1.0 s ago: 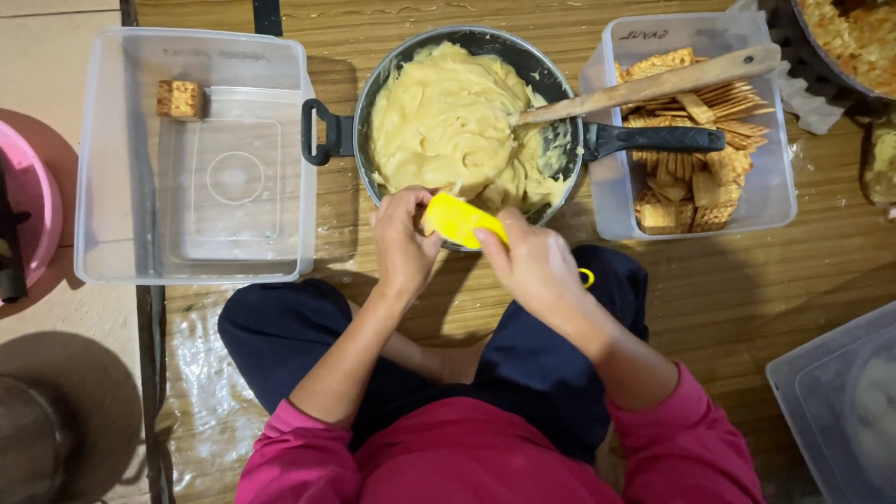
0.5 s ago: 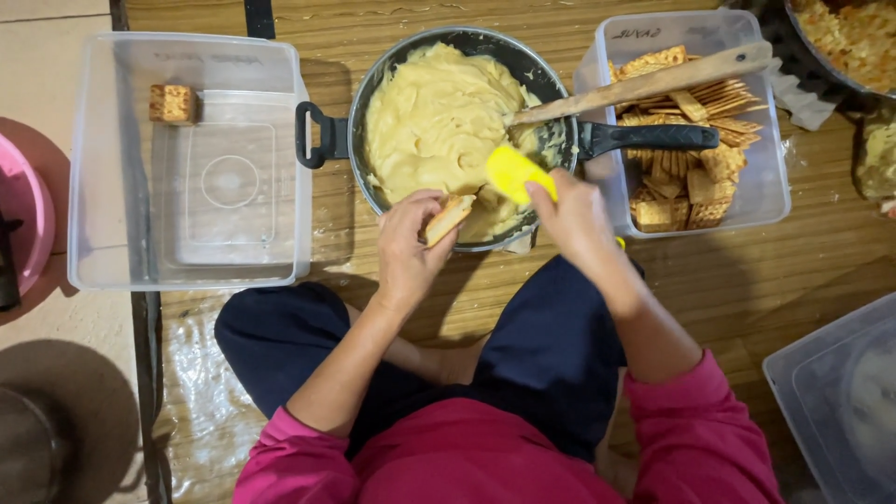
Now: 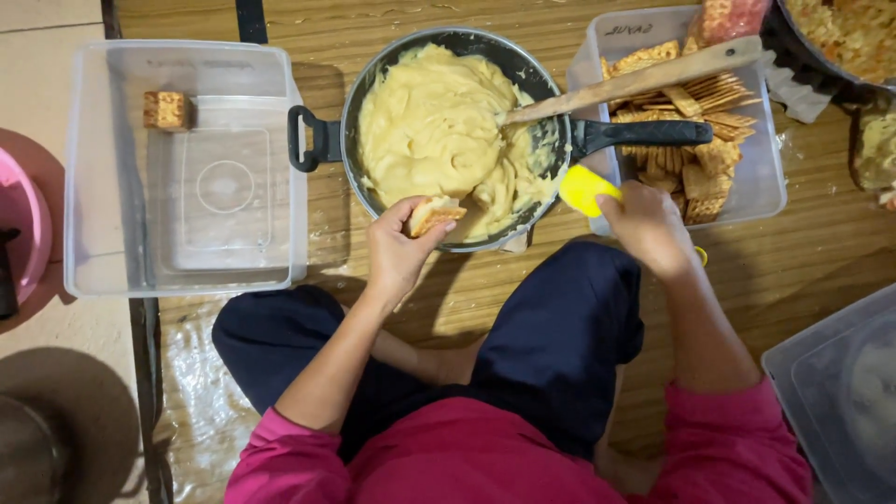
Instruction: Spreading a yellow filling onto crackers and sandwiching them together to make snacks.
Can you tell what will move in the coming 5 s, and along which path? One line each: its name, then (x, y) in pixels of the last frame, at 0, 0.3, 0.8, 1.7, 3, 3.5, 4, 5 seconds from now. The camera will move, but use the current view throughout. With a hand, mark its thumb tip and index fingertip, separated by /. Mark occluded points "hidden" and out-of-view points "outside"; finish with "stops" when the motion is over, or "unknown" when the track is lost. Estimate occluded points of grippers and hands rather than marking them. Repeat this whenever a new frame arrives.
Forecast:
yellow plastic spatula: (608, 200) (503, 217) (506, 211) (544, 199) (516, 196) (490, 220) (553, 175) (461, 221)
cracker sandwich with yellow filling: (435, 216) (438, 221) (442, 223) (450, 224) (463, 248) (428, 220) (441, 230) (403, 229)
left hand: (460, 227)/(436, 200) (457, 226)/(445, 204) (464, 229)/(448, 206) (473, 244)/(457, 214) (479, 274)/(471, 243) (444, 219)/(429, 205) (453, 232)/(434, 218) (429, 233)/(411, 210)
right hand: (596, 200)/(614, 209) (501, 222)/(517, 220) (504, 214)/(522, 223) (546, 204)/(560, 205) (510, 201)/(530, 206) (488, 228)/(507, 234) (537, 176)/(561, 186) (456, 225)/(482, 225)

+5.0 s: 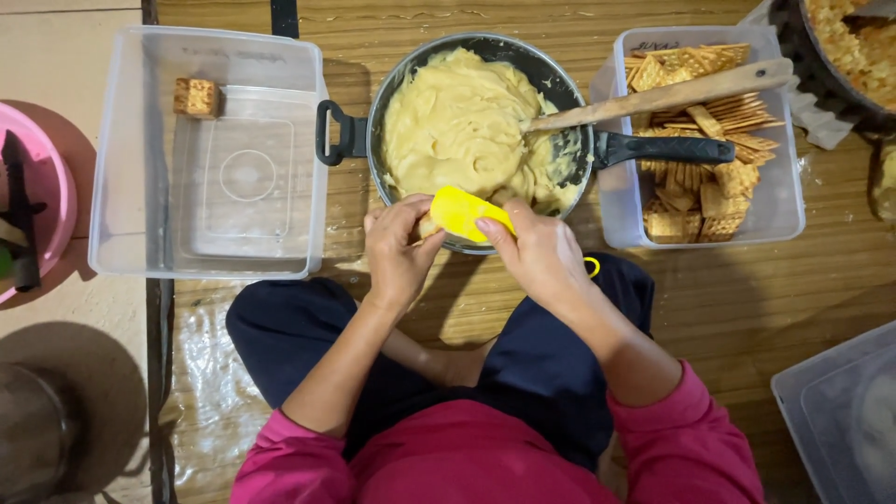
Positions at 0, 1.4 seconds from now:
yellow plastic spatula: (487, 220) (524, 206)
cracker sandwich with yellow filling: (428, 224) (442, 212)
right hand: (483, 223)/(507, 225) (514, 210)/(536, 221)

